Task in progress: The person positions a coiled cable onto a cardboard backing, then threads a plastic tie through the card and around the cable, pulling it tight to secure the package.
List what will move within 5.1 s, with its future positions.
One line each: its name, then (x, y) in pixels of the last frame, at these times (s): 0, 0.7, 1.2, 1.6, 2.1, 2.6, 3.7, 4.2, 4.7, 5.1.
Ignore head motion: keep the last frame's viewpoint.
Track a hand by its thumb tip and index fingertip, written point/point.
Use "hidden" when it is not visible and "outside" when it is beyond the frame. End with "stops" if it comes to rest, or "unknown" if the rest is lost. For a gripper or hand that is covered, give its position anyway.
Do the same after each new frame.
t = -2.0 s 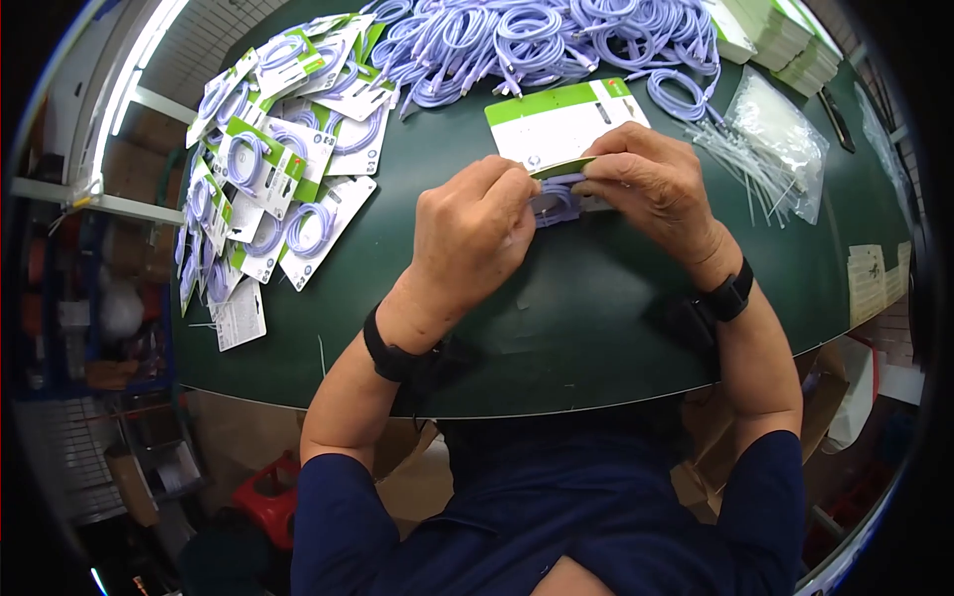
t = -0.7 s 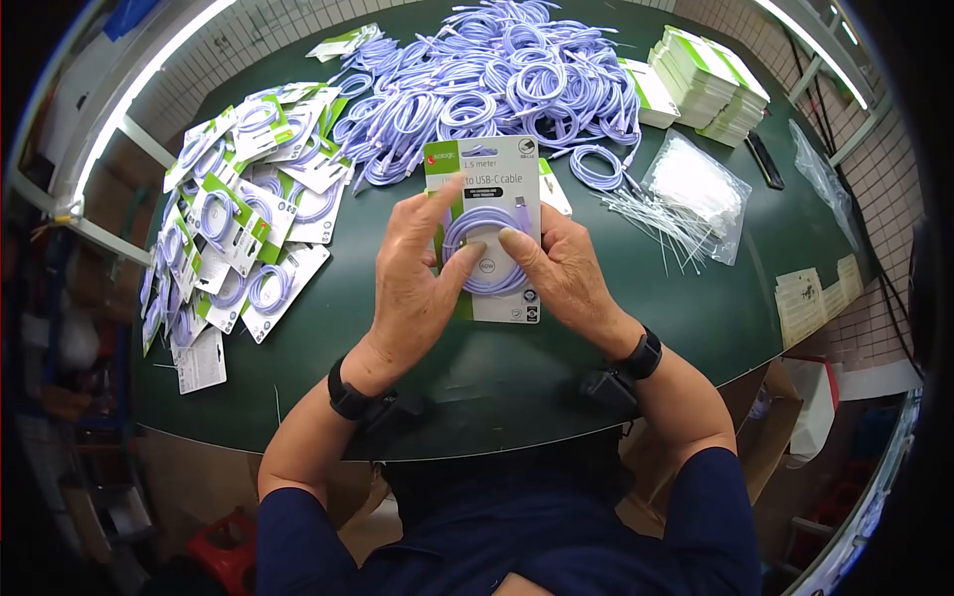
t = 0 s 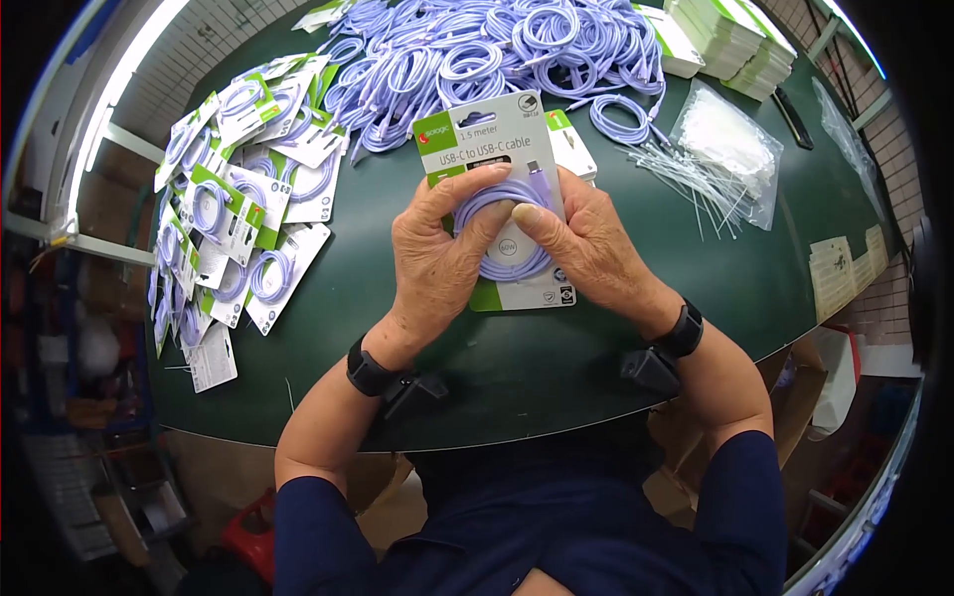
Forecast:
green and white backing card: (495, 201) (496, 201) (492, 196) (499, 204) (503, 203) (502, 208) (507, 246) (485, 215) (474, 232) (492, 197)
coiled purple cable: (504, 231) (505, 229) (504, 226) (508, 231) (510, 230) (507, 233) (508, 265) (483, 215) (474, 233) (494, 203)
left hand: (510, 210)/(502, 170) (506, 201)/(498, 167) (500, 204)/(491, 172) (504, 204)/(501, 178) (508, 198)/(504, 168) (503, 199)/(505, 179) (477, 250)/(478, 212) (450, 195)/(401, 152) (465, 208)/(456, 176) (442, 187)/(411, 139)
right hand: (519, 206)/(497, 184) (519, 195)/(507, 156) (520, 199)/(515, 170) (525, 198)/(528, 176) (534, 197)/(540, 188) (529, 199)/(527, 187) (533, 222)/(524, 133) (520, 214)/(520, 171) (506, 234)/(504, 189) (520, 210)/(520, 166)

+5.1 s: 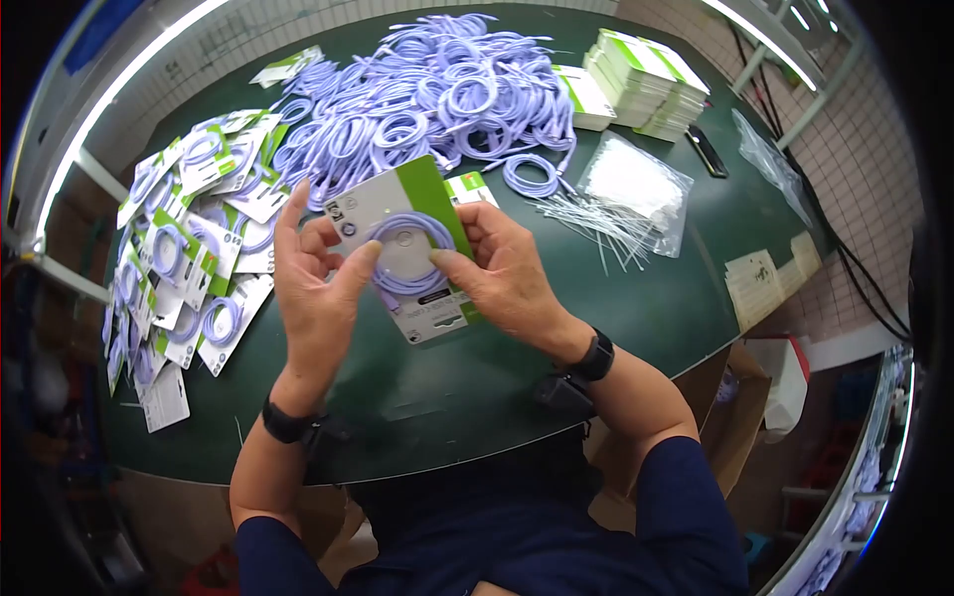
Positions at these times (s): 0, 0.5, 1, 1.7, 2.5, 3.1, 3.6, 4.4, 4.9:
green and white backing card: (407, 249) (398, 251) (386, 274) (383, 290) (358, 257) (366, 258) (371, 263) (361, 265) (360, 265)
coiled purple cable: (408, 253) (399, 257) (387, 272) (401, 296) hidden hidden hidden hidden hidden
white plastic zip tie: hidden hidden hidden (587, 215) (447, 220) (434, 248) (456, 268) (417, 310) (414, 309)
left hand: (367, 241)/(345, 202) (369, 243)/(376, 229) (354, 256)/(367, 245) (363, 298)/(374, 281) (375, 287)/(354, 271) (386, 290)/(362, 273) (395, 302)/(371, 284) (389, 302)/(368, 290) (386, 301)/(365, 292)
right hand: (430, 258)/(431, 223) (488, 222)/(484, 193) (582, 223)/(584, 216) (586, 206)/(585, 202) (450, 211)/(450, 209) (455, 239)/(444, 220) (462, 255)/(457, 244) (437, 315)/(419, 301) (438, 305)/(416, 297)

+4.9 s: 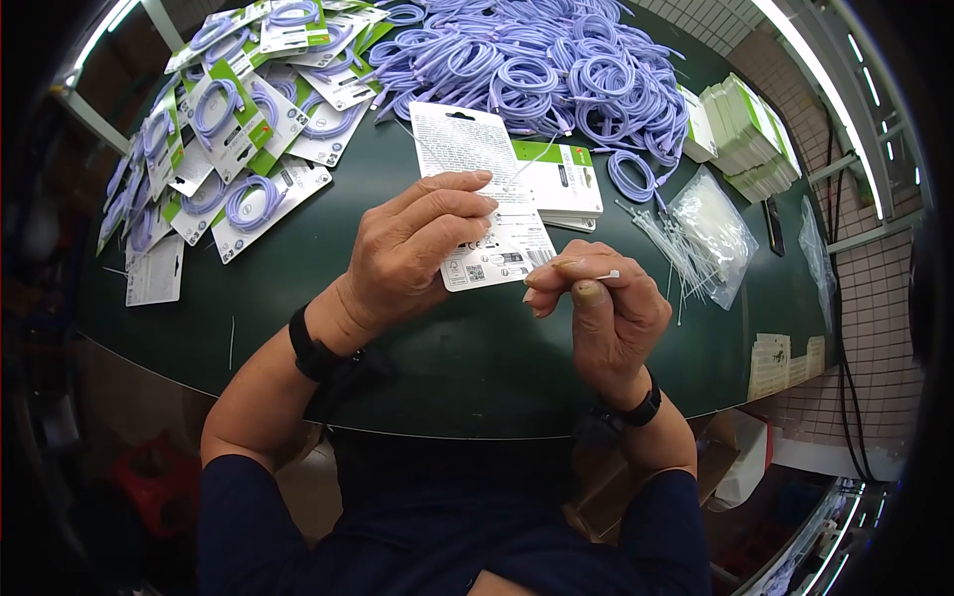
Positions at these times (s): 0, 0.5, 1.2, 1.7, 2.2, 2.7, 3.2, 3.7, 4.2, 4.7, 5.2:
green and white backing card: (479, 197) (476, 200) (476, 219) (528, 331) (482, 263) (503, 283) (515, 268) (502, 252) (500, 252) (504, 257) (507, 262)
coiled purple cable: hidden hidden hidden hidden (486, 262) (500, 285) (508, 271) (506, 256) (504, 256) (505, 261) (506, 266)
white plastic zip tie: (555, 274) (542, 268) (552, 298) (566, 293) (545, 290) (525, 287) (526, 270) (511, 290) (497, 294) (492, 293) (525, 290)
left hand: (489, 248)/(478, 229) (493, 250)/(481, 232) (495, 269)/(489, 253) (542, 323)/(526, 313) (452, 179)/(473, 185) (482, 216)/(494, 214) (504, 238)/(507, 208) (488, 218)/(491, 193) (487, 221)/(493, 193) unknown
right hand: (586, 281)/(560, 262) (560, 282)/(549, 259) (523, 285)/(532, 274) (535, 321)/(539, 312) (572, 252)/(594, 220) (514, 264)/(513, 259) (518, 260)/(539, 262) (489, 307)/(526, 303) (482, 310)/(509, 304) (486, 299)/(497, 292) (503, 283)/(523, 276)

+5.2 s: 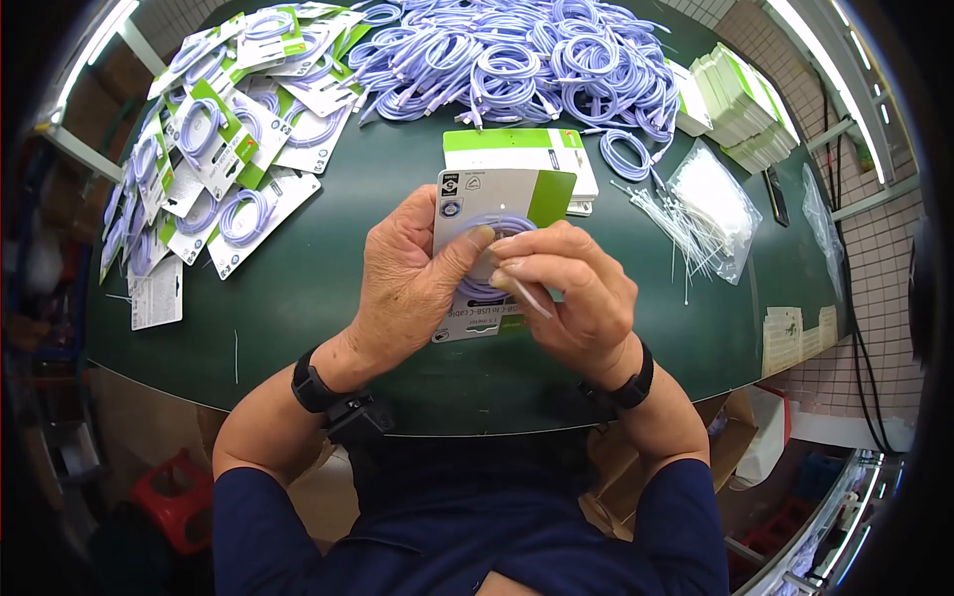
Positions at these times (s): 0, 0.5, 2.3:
white plastic zip tie: (516, 282) (552, 205) (526, 262)
left hand: (485, 232)/(487, 200) (501, 247)/(504, 209) unknown
right hand: (493, 276)/(511, 267) (533, 231)/(545, 214) (531, 257)/(535, 253)

